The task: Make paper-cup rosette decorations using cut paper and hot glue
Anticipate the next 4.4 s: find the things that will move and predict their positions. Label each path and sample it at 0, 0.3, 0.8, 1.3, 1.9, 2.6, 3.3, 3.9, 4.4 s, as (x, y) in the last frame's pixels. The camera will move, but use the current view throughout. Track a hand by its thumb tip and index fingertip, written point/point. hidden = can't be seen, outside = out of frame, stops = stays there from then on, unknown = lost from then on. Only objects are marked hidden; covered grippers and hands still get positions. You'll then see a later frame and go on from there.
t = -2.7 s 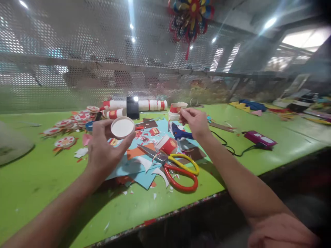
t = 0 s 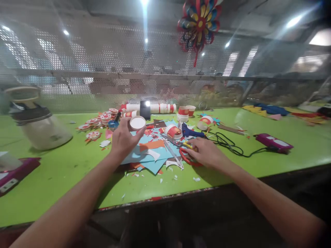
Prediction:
white round paper-cup base: (138, 123) (142, 126) (135, 125) (135, 128) (140, 130) (136, 121) (155, 144) stops
curved white paper scrap: (154, 154) (154, 154) (154, 154) (154, 154) (166, 131) (160, 139) hidden hidden hidden
left hand: (145, 128)/(133, 120) (149, 131)/(140, 125) (141, 129)/(133, 123) (140, 131)/(132, 127) (146, 131)/(138, 132) (143, 124)/(138, 125) (157, 154)/(154, 140) (157, 155)/(158, 137) (156, 153)/(155, 132)
right hand: (187, 148)/(187, 146) (173, 137)/(174, 142) (155, 145)/(158, 147) (155, 158)/(159, 157) (168, 131)/(170, 134) (166, 138)/(159, 136) (157, 134)/(154, 138) (156, 134)/(154, 143) (155, 136)/(155, 143)

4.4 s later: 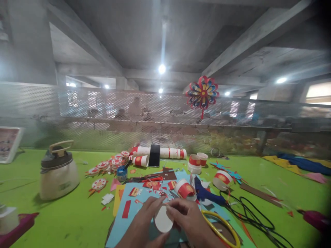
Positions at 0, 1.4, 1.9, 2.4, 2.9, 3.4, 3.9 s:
white round paper-cup base: (163, 219) (161, 210) (162, 213) (162, 220) (161, 220) stops
left hand: (165, 232)/(166, 199) (161, 220)/(162, 193) (165, 224)/(165, 202) (166, 231)/(168, 210) (164, 228)/(167, 213) (164, 228)/(165, 203) (162, 229)/(163, 208)
right hand: (166, 206)/(164, 212) (173, 201)/(167, 198) (169, 209)/(167, 206) (171, 204)/(177, 220) (170, 207)/(171, 220) (176, 204)/(171, 203) (181, 191)/(178, 193)

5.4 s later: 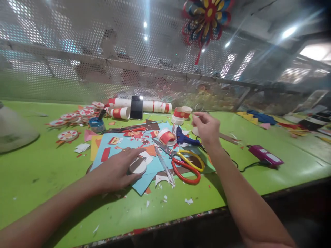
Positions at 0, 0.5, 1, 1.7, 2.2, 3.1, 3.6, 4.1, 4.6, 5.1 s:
left hand: (141, 172)/(146, 151) (139, 173)/(142, 153) (140, 172)/(143, 155) (141, 172)/(143, 155) (138, 175)/(143, 154) (133, 174)/(142, 151) (140, 175)/(143, 153) (130, 141)/(131, 144) (96, 125)/(99, 128) (89, 121)/(90, 122)
right hand: (192, 117)/(190, 116) (184, 121)/(182, 125) (177, 132)/(175, 132) (181, 129)/(178, 128) (176, 134)/(174, 133) (175, 132)/(172, 132) (177, 131)/(174, 132) (173, 135)/(171, 134) (173, 132)/(171, 130) (169, 121)/(165, 122)

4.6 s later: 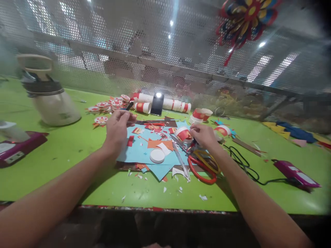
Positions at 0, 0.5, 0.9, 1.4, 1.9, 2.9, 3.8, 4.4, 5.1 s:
red paper cutout with yellow logo: (155, 129) (155, 129) (155, 129) (155, 129) (155, 129) (155, 129) (167, 138) (168, 140) (165, 130)
left hand: (130, 113)/(132, 116) (126, 109)/(126, 111) (121, 111)/(121, 113) (154, 125)/(153, 122) (154, 125)/(154, 121) (159, 123)/(158, 117) (156, 122)/(156, 123) (171, 132)/(168, 139) (166, 130)/(165, 132)
right hand: (192, 131)/(189, 129) (189, 120)/(185, 120) (194, 120)/(194, 126) (195, 122)/(193, 128) (196, 122)/(194, 128) (181, 128)/(180, 133) (169, 136)/(172, 143) (172, 137)/(174, 145) (194, 138)/(193, 142)

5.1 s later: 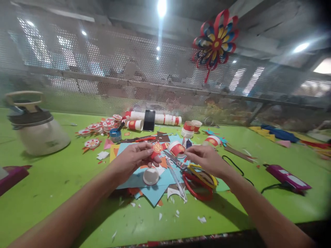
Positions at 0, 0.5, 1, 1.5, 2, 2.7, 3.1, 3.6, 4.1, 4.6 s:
scissors with red and yellow handles: (185, 168) (185, 168) (187, 170) (202, 163) (174, 163) (173, 169) (178, 170) (186, 166) (184, 167) (184, 164)
red paper cutout with yellow logo: (157, 149) (155, 150) (145, 143) (150, 142) (146, 137) (152, 141) (156, 140) (161, 140) (161, 143) (147, 135)
left hand: (156, 151)/(155, 152) (158, 155)/(155, 157) (150, 148)/(146, 148) (149, 146)/(146, 147) (145, 141)/(142, 145) (152, 145)/(152, 150) (157, 144)/(156, 148) (166, 142)/(163, 147) (165, 145)/(162, 152) (153, 138)/(147, 141)
right hand: (185, 154)/(184, 158) (207, 187)/(204, 182) (202, 187)/(192, 165) (210, 188)/(200, 160) (173, 173)/(171, 173) (174, 175)/(167, 177) (179, 176)/(168, 175) (194, 176)/(171, 168) (189, 178)/(171, 171) (188, 176)/(170, 173)

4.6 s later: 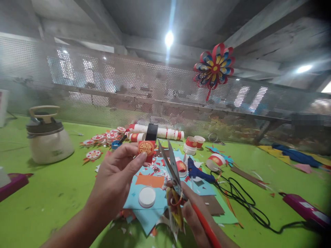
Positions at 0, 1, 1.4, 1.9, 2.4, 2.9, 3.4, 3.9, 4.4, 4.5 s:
scissors with red and yellow handles: (178, 186) (195, 177) (184, 180) (172, 189) stops
red paper cutout with yellow logo: (146, 149) (175, 194) (155, 163) (152, 162) (157, 164) stops
left hand: (149, 155)/(143, 158) (181, 198)/(175, 200) (160, 166)/(156, 170) (157, 162)/(156, 165) (162, 166)/(162, 169) stops
right hand: (183, 201)/(166, 195) (183, 184)/(182, 177) (177, 188)/(171, 182) (172, 200)/(160, 191) (173, 202)/(161, 194) (174, 200)/(161, 194) stops

